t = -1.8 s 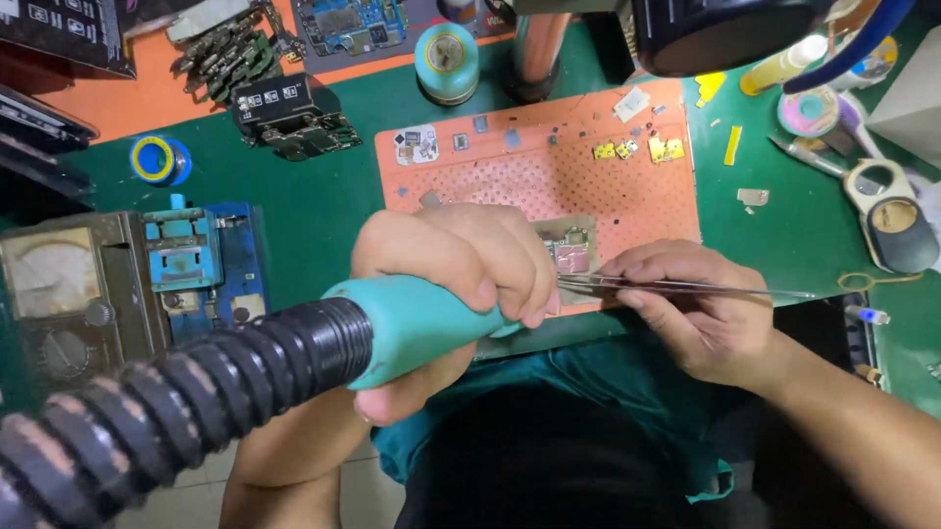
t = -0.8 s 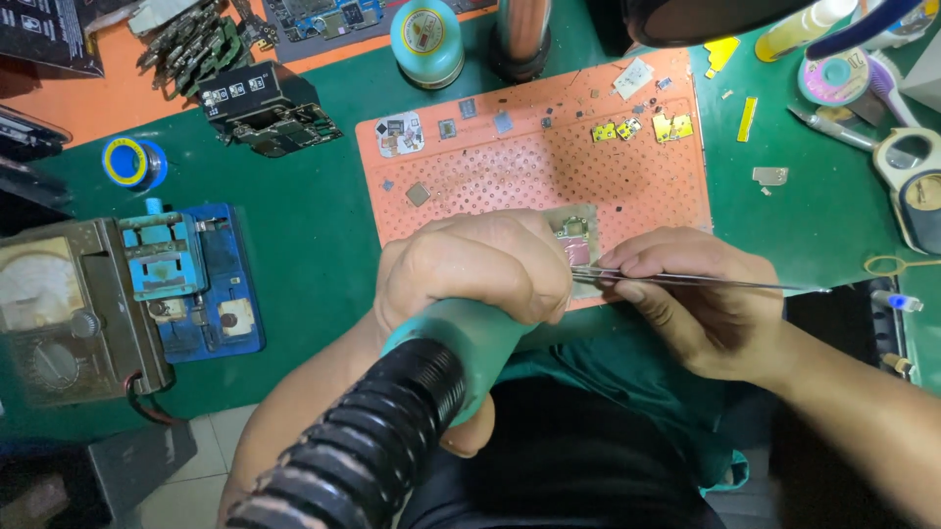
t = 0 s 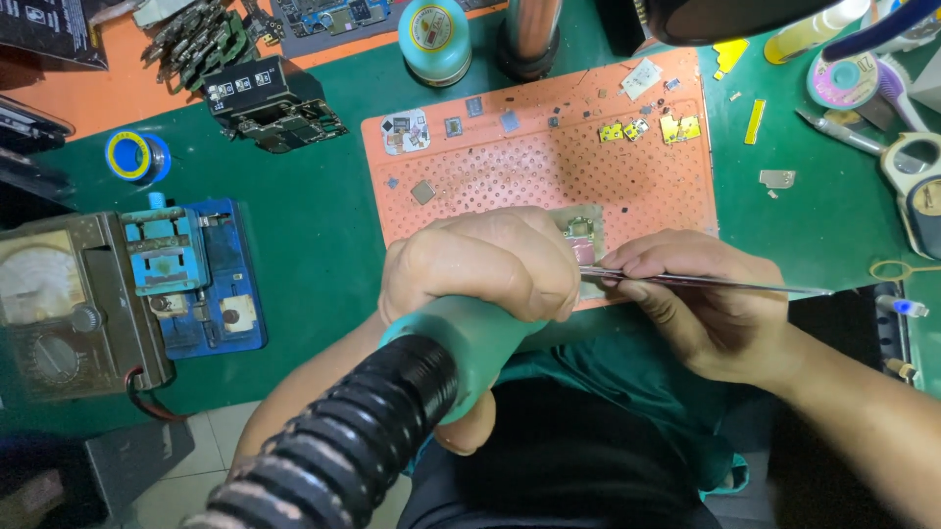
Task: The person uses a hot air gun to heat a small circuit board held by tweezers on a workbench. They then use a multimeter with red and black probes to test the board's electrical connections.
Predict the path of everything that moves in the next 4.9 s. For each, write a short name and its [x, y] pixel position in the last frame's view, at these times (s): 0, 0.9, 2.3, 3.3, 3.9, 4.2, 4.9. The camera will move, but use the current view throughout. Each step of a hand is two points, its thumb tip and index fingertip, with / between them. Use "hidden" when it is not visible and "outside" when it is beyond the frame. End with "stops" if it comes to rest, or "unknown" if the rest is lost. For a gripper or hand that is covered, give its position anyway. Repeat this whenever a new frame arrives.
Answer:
left hand: [459, 434]/[532, 304] [477, 430]/[547, 303] [487, 441]/[544, 308] [471, 449]/[530, 309] [473, 446]/[536, 319] [466, 437]/[519, 309] [477, 440]/[530, 309]

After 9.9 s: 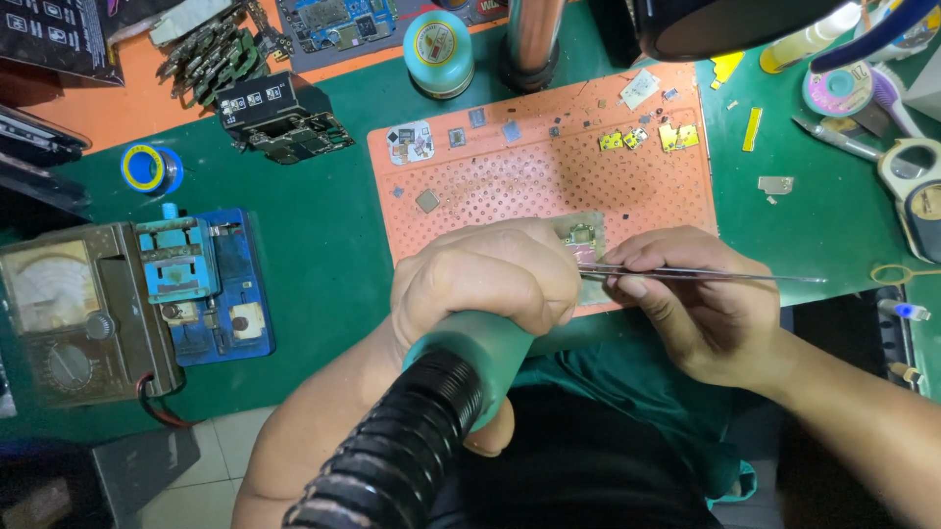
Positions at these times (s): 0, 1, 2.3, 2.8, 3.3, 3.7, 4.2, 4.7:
left hand: [494, 430]/[547, 317] [496, 437]/[551, 323] [501, 445]/[556, 327] [507, 433]/[559, 320] [492, 445]/[549, 329] [483, 455]/[548, 332] [486, 450]/[550, 323] [495, 450]/[551, 322]

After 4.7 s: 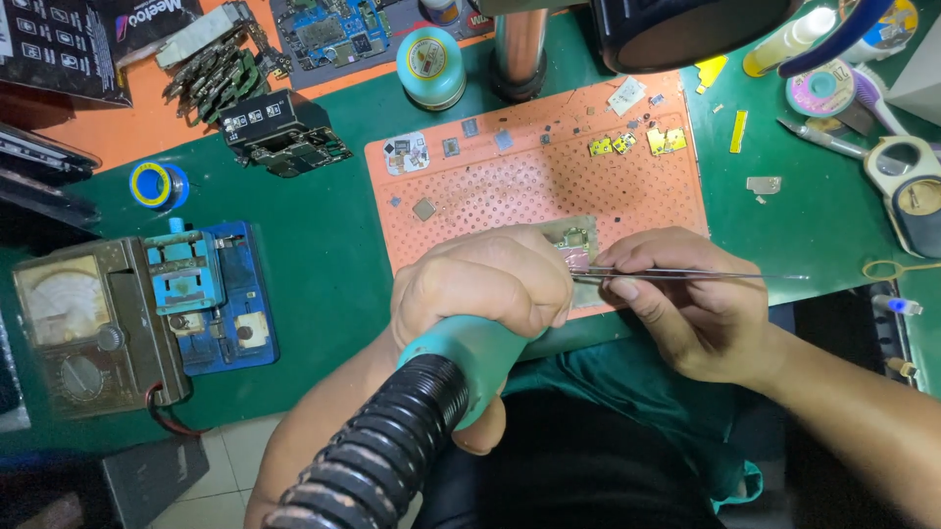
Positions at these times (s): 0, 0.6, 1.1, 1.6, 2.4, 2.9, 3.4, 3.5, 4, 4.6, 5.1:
teal hot air gun with black ribbed hose: [469, 347] [462, 348] [462, 351] [433, 348] [437, 349] [441, 345] [453, 344] [450, 345] [436, 347] [447, 348] [465, 350]
long metal tweezers: [684, 273] [681, 277] [682, 277] [670, 285] [664, 284] [665, 284] [669, 284] [668, 285] [666, 284] [683, 280] [683, 278]
left hand: [477, 441]/[532, 320] [464, 438]/[524, 328] [466, 443]/[528, 329] [439, 444]/[499, 321] [442, 443]/[503, 325] [445, 436]/[505, 316] [453, 437]/[515, 318] [454, 431]/[512, 319] [436, 446]/[500, 321] [457, 436]/[511, 320] [471, 438]/[531, 328]

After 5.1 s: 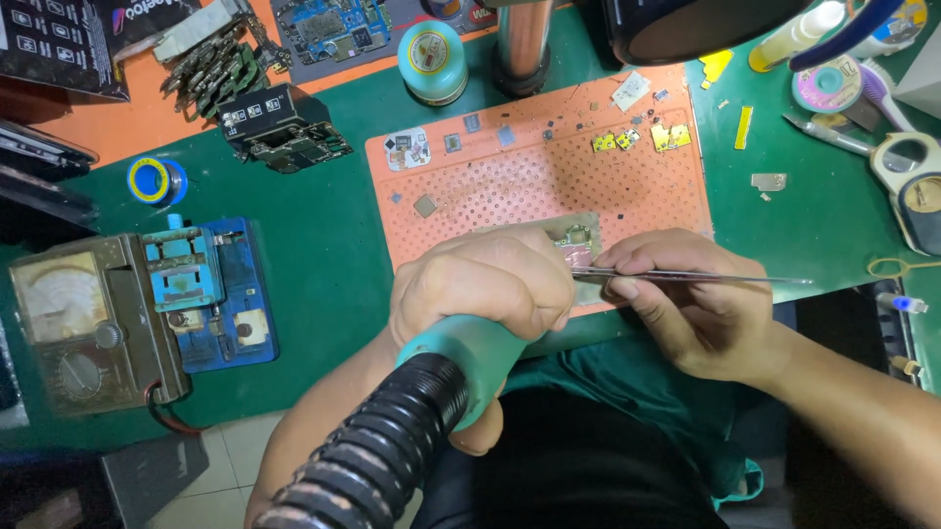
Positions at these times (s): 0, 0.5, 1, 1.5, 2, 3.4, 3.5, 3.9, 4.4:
teal hot air gun with black ribbed hose: [468, 348] [458, 346] [432, 346] [428, 347] [433, 345] [434, 346] [431, 347] [430, 348] [457, 345]
long metal tweezers: [687, 276] [683, 275] [672, 285] [668, 284] [666, 284] [668, 284] [668, 284] [668, 283] [688, 280]
left hand: [474, 439]/[535, 327] [473, 429]/[521, 322] [444, 440]/[499, 319] [438, 441]/[503, 321] [439, 437]/[503, 320] [444, 434]/[500, 320] [433, 438]/[499, 319] [428, 445]/[497, 321] [461, 432]/[523, 321]

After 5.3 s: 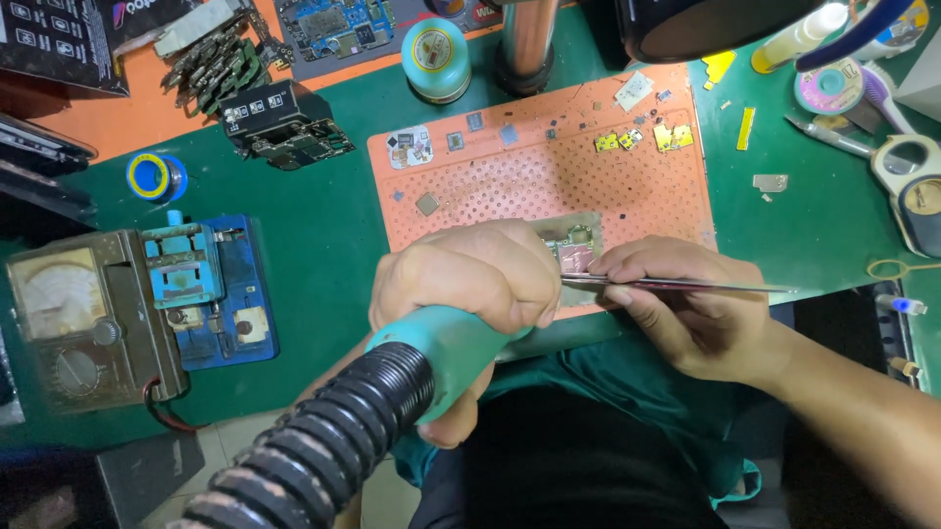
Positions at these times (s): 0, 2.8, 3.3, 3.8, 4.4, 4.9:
long metal tweezers: [675, 284] [703, 284] [930, 266] [835, 258] [822, 252] [828, 252]
right hand: [621, 299]/[619, 276] [660, 308]/[638, 294] [832, 256]/[840, 235] [772, 255]/[790, 241] [756, 244]/[776, 236] [756, 248]/[778, 232]

